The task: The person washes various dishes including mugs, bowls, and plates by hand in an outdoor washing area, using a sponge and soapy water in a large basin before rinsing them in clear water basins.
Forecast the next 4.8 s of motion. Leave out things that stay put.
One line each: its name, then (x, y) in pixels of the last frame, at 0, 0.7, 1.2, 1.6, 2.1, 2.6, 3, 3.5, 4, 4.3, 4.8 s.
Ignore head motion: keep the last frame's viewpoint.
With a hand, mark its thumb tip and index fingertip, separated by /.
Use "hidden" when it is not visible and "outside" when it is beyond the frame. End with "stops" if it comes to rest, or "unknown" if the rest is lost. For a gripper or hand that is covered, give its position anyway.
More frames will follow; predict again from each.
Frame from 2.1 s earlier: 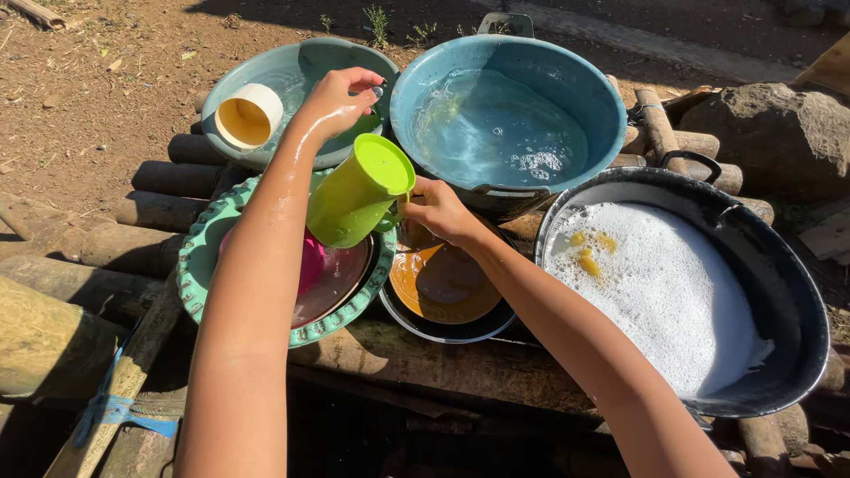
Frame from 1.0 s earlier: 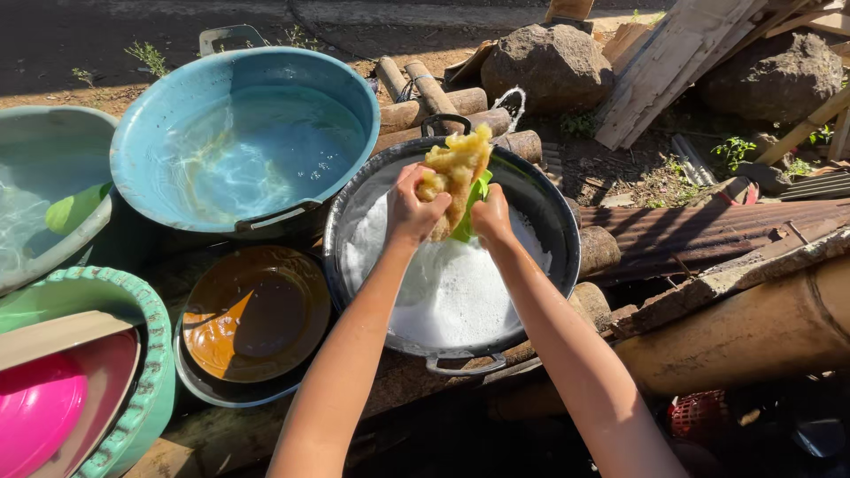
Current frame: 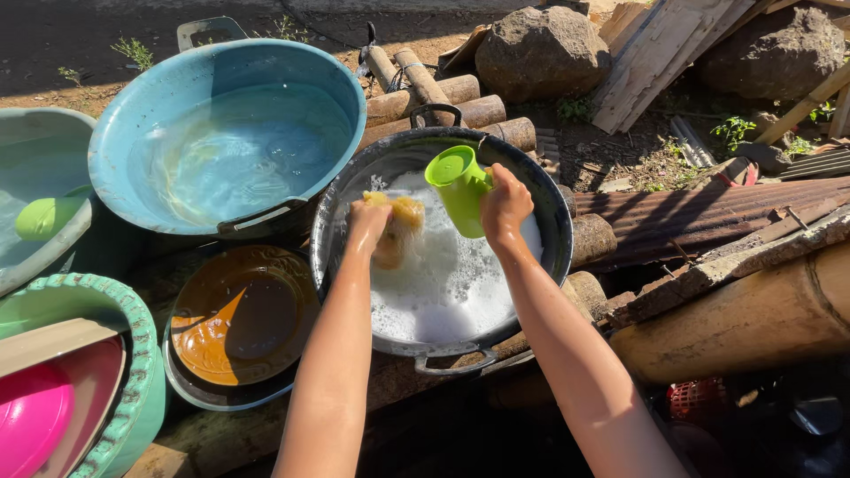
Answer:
green plastic mug: (461, 190) (457, 181) (473, 192) (430, 195) (450, 176) (475, 211) (468, 197) (471, 199) (452, 192) (457, 185) (465, 177)
yellow sponge: (396, 226) (384, 194) (442, 187) (434, 202) (422, 223) (425, 205) (427, 193) hidden hidden hidden (438, 234)
left hand: (387, 206)/(389, 204) (391, 185)/(379, 181) (435, 204)/(431, 189) (466, 168)/(466, 169) (462, 203)/(464, 200) (411, 240)/(400, 230) (426, 212)/(419, 198) (447, 229)/(447, 232) (476, 165)/(481, 157) (479, 187)/(478, 165) (475, 196)/(475, 180)
right hand: (490, 189)/(489, 180) (485, 176)/(490, 180) (478, 194)/(468, 181) (461, 214)/(459, 169) (478, 186)/(487, 150) (510, 196)/(502, 206) (472, 206)/(463, 203) (486, 211)/(498, 188) (472, 215)/(482, 175) (469, 198)/(484, 169) (500, 170)/(506, 146)

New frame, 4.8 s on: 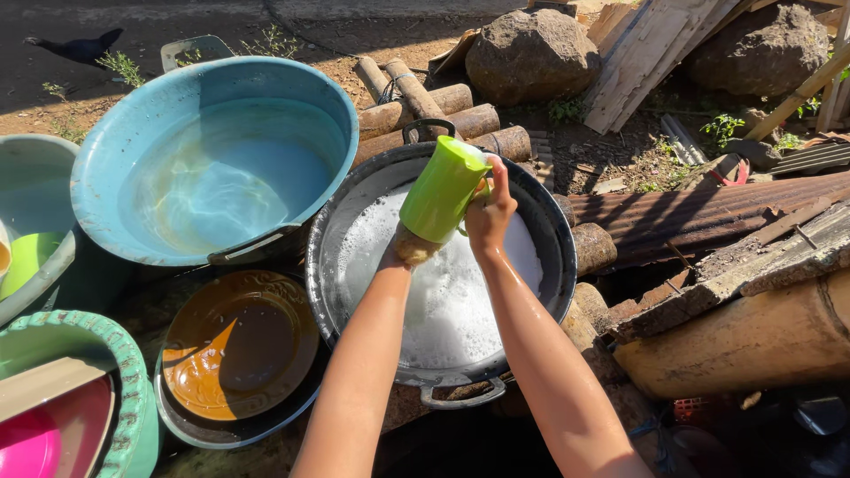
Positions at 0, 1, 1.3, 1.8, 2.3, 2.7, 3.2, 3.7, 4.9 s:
green plastic mug: (445, 189) (492, 178) (488, 179) (481, 181) (442, 164) (296, 131) (273, 221) (249, 80) (316, 193)
yellow sponge: (417, 251) (395, 316) stops
left hand: (457, 207)/(456, 190) (420, 259)/(410, 237) (436, 285)/(433, 257) (431, 271)/(425, 237) (408, 180)/(417, 167) (265, 147)/(254, 100) (263, 227)/(266, 213) (249, 120)/(237, 113) (261, 190)/(243, 195)
right hand: (479, 179)/(484, 155) (503, 194)/(528, 181) (499, 197)/(522, 185) (495, 195)/(517, 188) (479, 181)/(476, 146) (411, 200)/(408, 165) (331, 188)/(324, 179) (284, 200)/(292, 191) (316, 195)/(334, 186)

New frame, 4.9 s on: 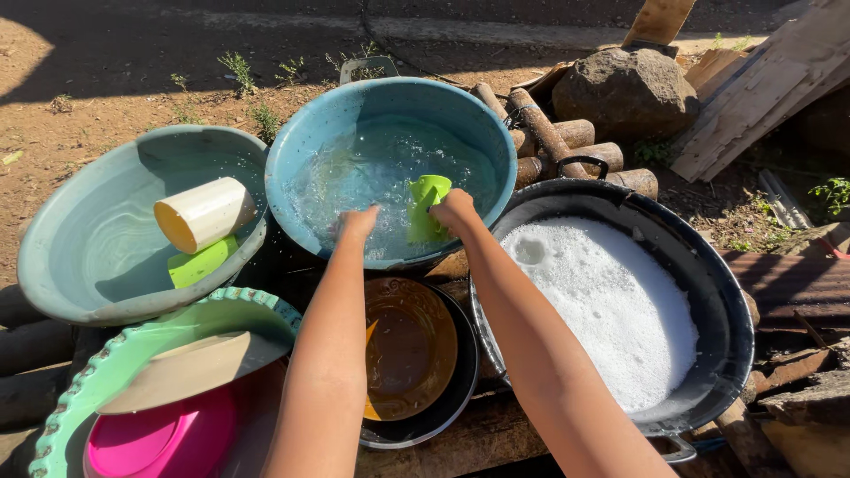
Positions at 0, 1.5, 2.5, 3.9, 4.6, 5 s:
green plastic mug: (428, 208) (400, 186) (104, 201) (151, 197) (151, 197) hidden
left hand: (381, 201)/(357, 203) (395, 205)/(404, 208) (200, 235)/(172, 226) (198, 216)/(200, 207) (486, 211)/(477, 178) (701, 333)/(691, 287)
right hand: (430, 211)/(446, 204) (460, 180)/(455, 189) (293, 189)/(285, 162) (252, 170)/(267, 170) (520, 209)/(515, 178) (741, 321)/(758, 291)

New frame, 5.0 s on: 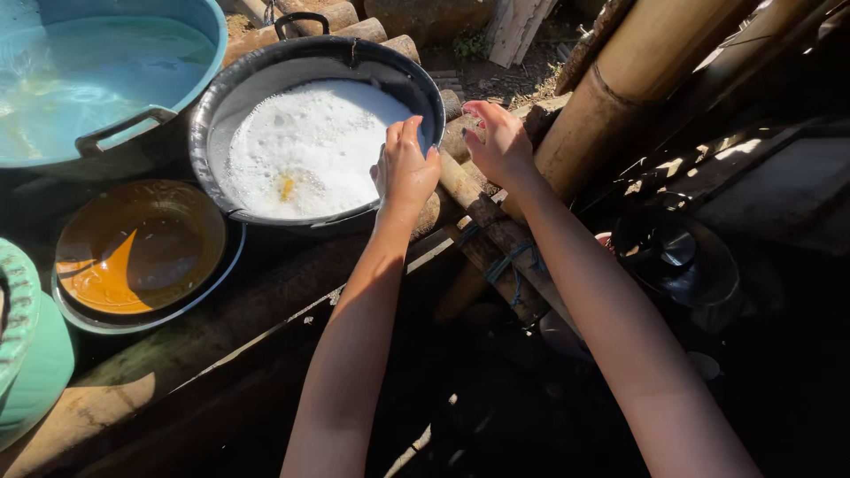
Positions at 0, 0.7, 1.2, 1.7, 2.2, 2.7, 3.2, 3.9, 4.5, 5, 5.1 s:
green dish soap pouch: hidden hidden (616, 318) (616, 318) (616, 323) (612, 322) (635, 325) outside (594, 152) (437, 106) (428, 98)
left hand: (434, 153)/(418, 119) (679, 267)/(686, 232) (650, 283)/(649, 266) (621, 309)/(626, 299) (599, 302)/(607, 285) (596, 300)/(598, 281) (595, 314)/(601, 288) (741, 262)/(734, 258) (485, 128)/(476, 116) (386, 164)/(372, 148) (391, 155)/(383, 147)
right hand: (462, 136)/(463, 106) (713, 281)/(725, 261) (638, 323)/(640, 314) (583, 323)/(584, 323) (575, 328)/(577, 331) (575, 323)/(598, 324) (607, 318)/(618, 310) (837, 206)/(844, 196) (517, 201)/(475, 182) (408, 141)/(396, 110) (403, 129)/(396, 106)

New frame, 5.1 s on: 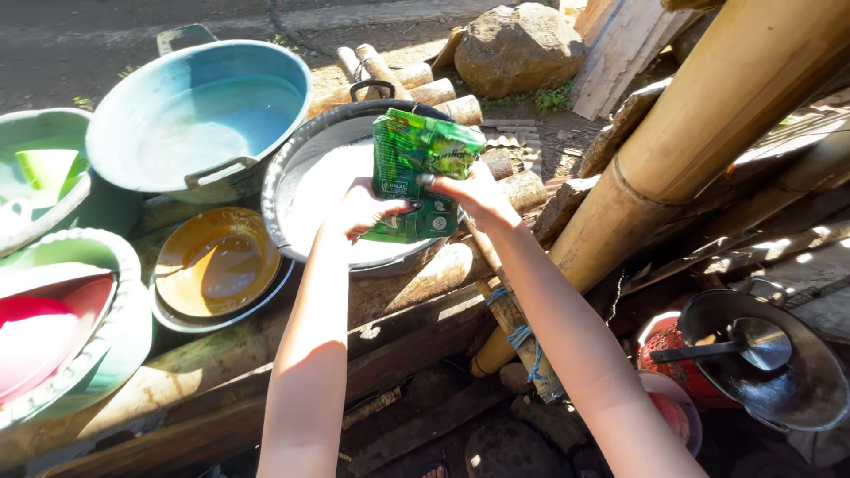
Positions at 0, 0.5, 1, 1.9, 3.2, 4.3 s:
green dish soap pouch: (422, 173) (423, 154) (429, 178) (409, 176) (401, 179) (394, 176)
left hand: (413, 207)/(411, 198) (421, 169)/(424, 168) (411, 150)/(415, 151) (411, 146)/(416, 151) (373, 164)/(393, 159) (394, 173)/(400, 176)
right hand: (431, 184)/(432, 162) (423, 182)/(436, 167) (419, 202)/(418, 197) (410, 196)/(416, 193) (448, 144)/(446, 159) (418, 199)/(418, 201)

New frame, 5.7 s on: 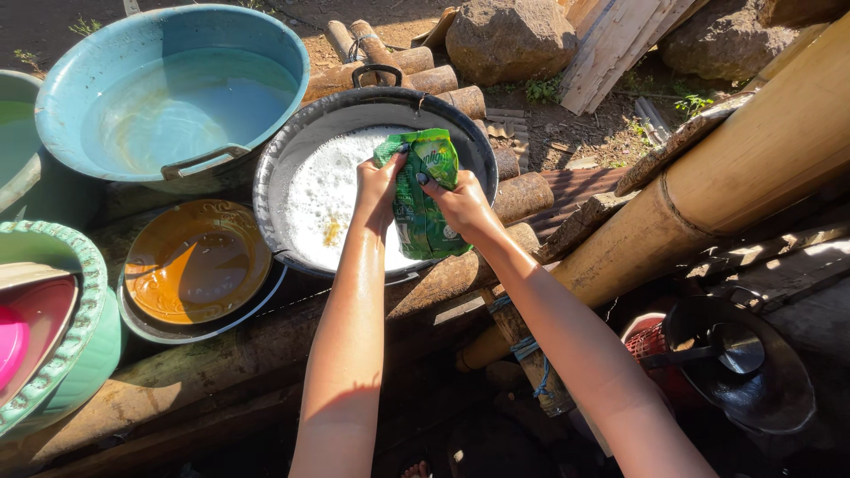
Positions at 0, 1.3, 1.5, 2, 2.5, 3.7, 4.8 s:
yellow sponge: (332, 231) (332, 231) (332, 231) hidden hidden (312, 240) (326, 233)
green dish soap pouch: (424, 193) (439, 175) (432, 174) (433, 184) (437, 200) (727, 449) hidden
left hand: (403, 152)/(408, 154) (411, 170)/(416, 171) (415, 159)/(416, 158) (402, 152)/(406, 158) (404, 152)/(405, 157) (343, 224)/(343, 209) (336, 227)/(327, 195)
right hand: (421, 180)/(419, 189) (453, 157)/(446, 154) (435, 178)/(436, 169) (434, 198)/(426, 175) (436, 211)/(427, 188) (727, 445)/(731, 445) (624, 263)/(624, 247)

